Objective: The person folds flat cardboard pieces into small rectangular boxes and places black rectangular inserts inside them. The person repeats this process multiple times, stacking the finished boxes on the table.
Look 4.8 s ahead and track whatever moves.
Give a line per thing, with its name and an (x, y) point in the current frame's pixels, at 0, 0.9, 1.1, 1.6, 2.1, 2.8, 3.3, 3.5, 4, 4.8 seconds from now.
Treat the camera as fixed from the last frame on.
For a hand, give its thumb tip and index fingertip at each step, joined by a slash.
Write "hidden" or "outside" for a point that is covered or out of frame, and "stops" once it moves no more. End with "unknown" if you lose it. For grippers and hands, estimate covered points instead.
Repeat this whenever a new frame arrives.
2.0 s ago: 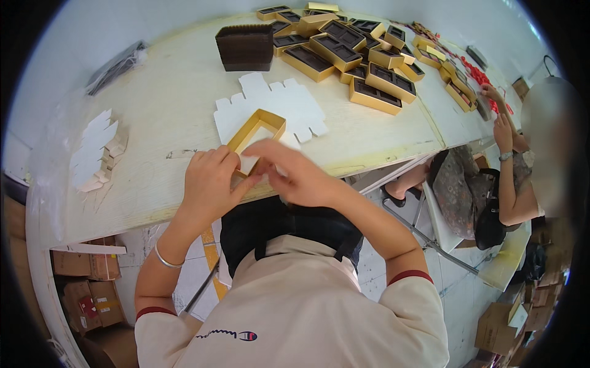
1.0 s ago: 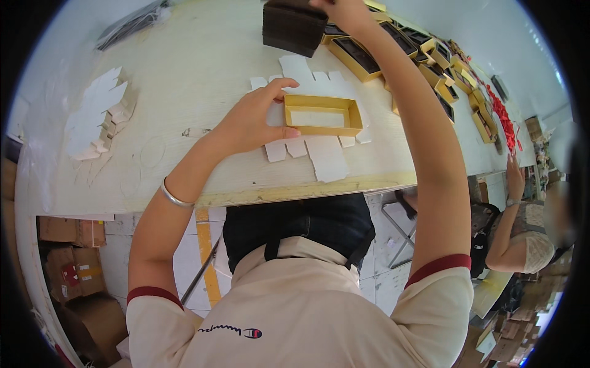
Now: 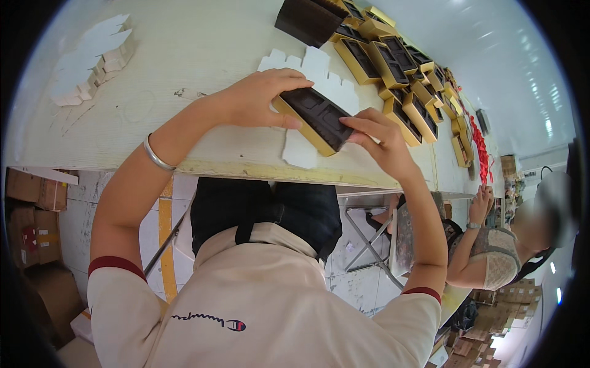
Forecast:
gold cardboard box: (312, 124) (299, 117) (301, 117) (296, 120) (298, 120) (371, 58) hidden hidden hidden hidden
black plastic insert: (316, 117) (302, 113) (303, 114) (300, 115) (300, 115) (377, 50) hidden hidden hidden hidden
white and gold cardboard box: (307, 92) (307, 92) (307, 92) (307, 92) (307, 92) (299, 109) (304, 123) (299, 128) (304, 130) (300, 119)
left hand: (296, 126)/(307, 83) (300, 130)/(307, 85) (303, 127)/(305, 85) (274, 122)/(299, 83) (268, 124)/(297, 99) (252, 156)/(264, 105) (253, 174)/(270, 118) (249, 180)/(260, 138) (260, 170)/(262, 146) (259, 146)/(270, 134)
right hand: (347, 144)/(344, 120) (334, 142)/(322, 118) (310, 164)/(324, 120) (308, 168)/(320, 124) (315, 148)/(313, 120) (388, 88)/(400, 62) (309, 187)/(318, 147) (324, 190)/(324, 145) (315, 181)/(317, 158) (304, 140)/(308, 131)

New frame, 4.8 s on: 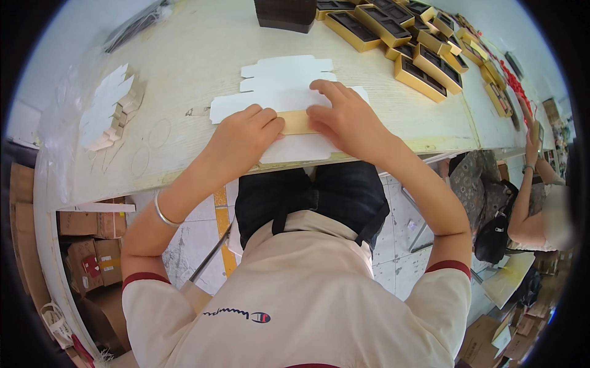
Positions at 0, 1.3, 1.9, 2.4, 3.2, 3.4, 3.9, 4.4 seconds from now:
white and gold cardboard box: (289, 103) (270, 124) (294, 111) (298, 104) (277, 114) (289, 130) (301, 111) (305, 110)
left hand: (272, 139)/(278, 125) (270, 102)/(269, 100) (289, 156)/(293, 122) (283, 132)/(283, 123) (260, 97)/(288, 77) (273, 128)/(297, 115) (303, 158)/(302, 135) (309, 151)/(301, 145)
right hand: (313, 123)/(313, 112) (342, 159)/(327, 142) (313, 133)/(313, 120) (324, 133)/(321, 122) (314, 140)/(310, 131) (329, 143)/(318, 128) (316, 148)/(323, 139) (335, 164)/(318, 135)

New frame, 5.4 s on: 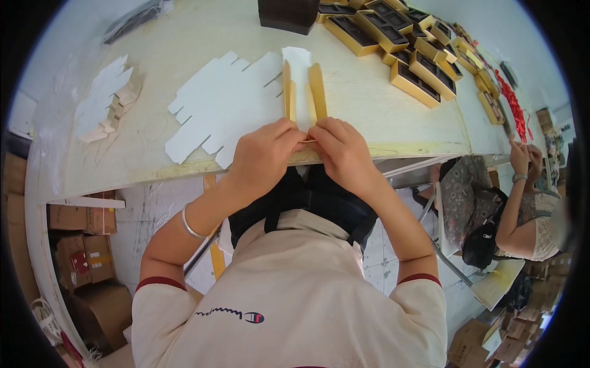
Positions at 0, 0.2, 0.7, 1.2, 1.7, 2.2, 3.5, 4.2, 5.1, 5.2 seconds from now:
white and gold cardboard box: (302, 101) (306, 102) (314, 120) (301, 126) (315, 136) (321, 149) (276, 112) (271, 101) (266, 94) (269, 94)
left hand: (300, 143)/(299, 137) (297, 140)/(297, 136) (302, 162)/(286, 141) (266, 150)/(276, 111) (281, 141)/(302, 99) (293, 142)/(284, 111) (257, 140)/(266, 114) (286, 140)/(282, 132) (279, 125)/(274, 119) (281, 135)/(277, 127)
right hand: (316, 145)/(311, 132) (316, 149)/(317, 142) (355, 137)/(355, 119) (315, 152)/(319, 143) (340, 120)/(338, 94) (308, 108)/(301, 106) (324, 123)/(297, 114) (299, 141)/(293, 127) (289, 129)/(291, 118) (295, 132)/(292, 123)

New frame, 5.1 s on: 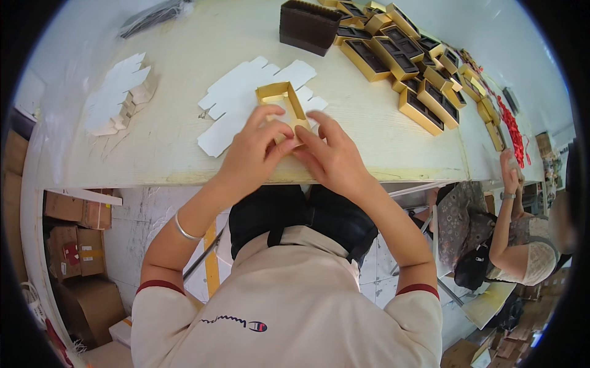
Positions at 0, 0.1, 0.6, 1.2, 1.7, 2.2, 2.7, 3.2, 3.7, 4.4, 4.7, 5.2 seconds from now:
white and gold cardboard box: (283, 112) (285, 112) (290, 115) (288, 115) (297, 122) (310, 136) (330, 143) (321, 141) (318, 135) (334, 125) (401, 36) (401, 36)
black plastic insert: hidden hidden hidden hidden hidden (328, 96) (343, 136) (330, 137) (327, 132) (349, 118) (419, 33) (419, 33)
white and gold cardboard box: (244, 99) (244, 99) (244, 99) (244, 99) (244, 99) (244, 99) (244, 99) (244, 99) (244, 99) (284, 105) (317, 123) (314, 132)
left hand: (293, 143)/(288, 137) (293, 153)/(290, 145) (269, 135)/(286, 91) (269, 139)/(269, 97) (278, 146)/(276, 101) (279, 158)/(291, 108) (299, 159)/(319, 109) (305, 160)/(325, 106) (315, 164)/(330, 112) (268, 142)/(267, 100) (291, 166)/(290, 116) (275, 188)/(288, 136)
right hand: (302, 148)/(304, 138) (306, 151)/(305, 143) (324, 147)/(316, 143) (310, 135)/(309, 116) (322, 23)/(326, 19) (362, 70)/(357, 79) (358, 116)/(361, 125) (352, 159)/(342, 141) (344, 153)/(340, 141) (357, 160)/(360, 124) (413, 53)/(431, 23) (340, 188)/(335, 142)

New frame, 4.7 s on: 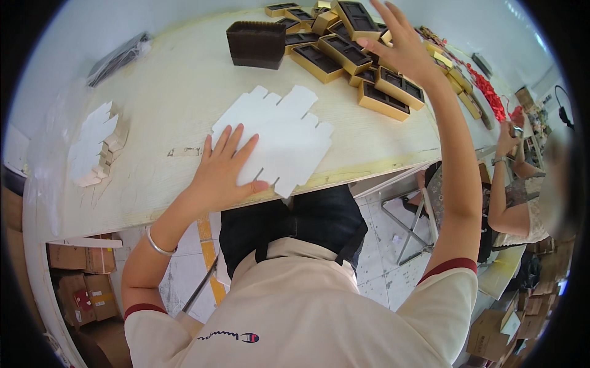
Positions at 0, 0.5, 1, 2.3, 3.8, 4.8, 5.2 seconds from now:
white and gold cardboard box: (274, 140) (266, 151) (264, 148) (265, 152) (267, 128) (278, 152) (268, 152)
left hand: (260, 185)/(250, 138) (248, 209)/(249, 159) (251, 210)/(254, 163) (268, 179)/(258, 181) (271, 145)/(262, 119) (289, 174)/(275, 147) (271, 182)/(271, 172)
right hand: (353, 44)/(365, 9) (311, 196)/(296, 153) (312, 161)/(307, 131) (306, 177)/(312, 171) (294, 122)/(295, 120) (294, 160)/(299, 158) (289, 157)/(293, 151)

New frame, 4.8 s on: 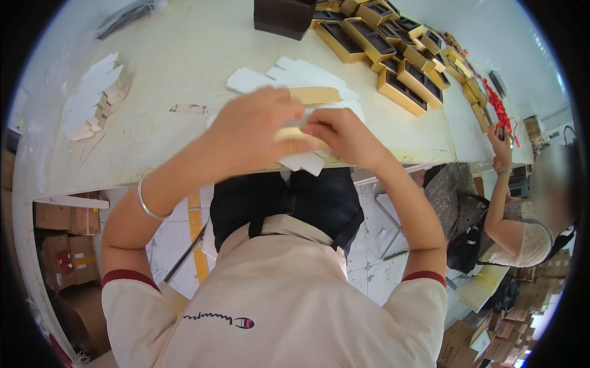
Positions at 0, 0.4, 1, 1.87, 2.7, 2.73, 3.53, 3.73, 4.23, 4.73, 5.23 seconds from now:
white and gold cardboard box: (300, 118) (290, 116) (288, 111) (291, 124) (289, 116) (290, 115) (284, 103) (286, 103) (293, 103) (300, 101) (293, 124)
left hand: (301, 145)/(291, 115) (278, 152)/(281, 141) (282, 84)/(280, 74) (268, 166)/(284, 142) (288, 153)/(283, 148) (289, 153)/(282, 148) (289, 148)/(287, 140) (285, 148)/(281, 143) (283, 149)/(281, 143) (285, 149)/(296, 114) (281, 163)/(271, 149)
right hand: (307, 133)/(311, 132) (302, 129)/(307, 124) (310, 126)/(306, 121) (313, 162)/(305, 142) (305, 186)/(295, 148) (304, 186)/(295, 149) (305, 152)/(298, 139) (305, 154)/(295, 144) (297, 154)/(295, 142) (320, 147)/(321, 142) (316, 158)/(314, 148)

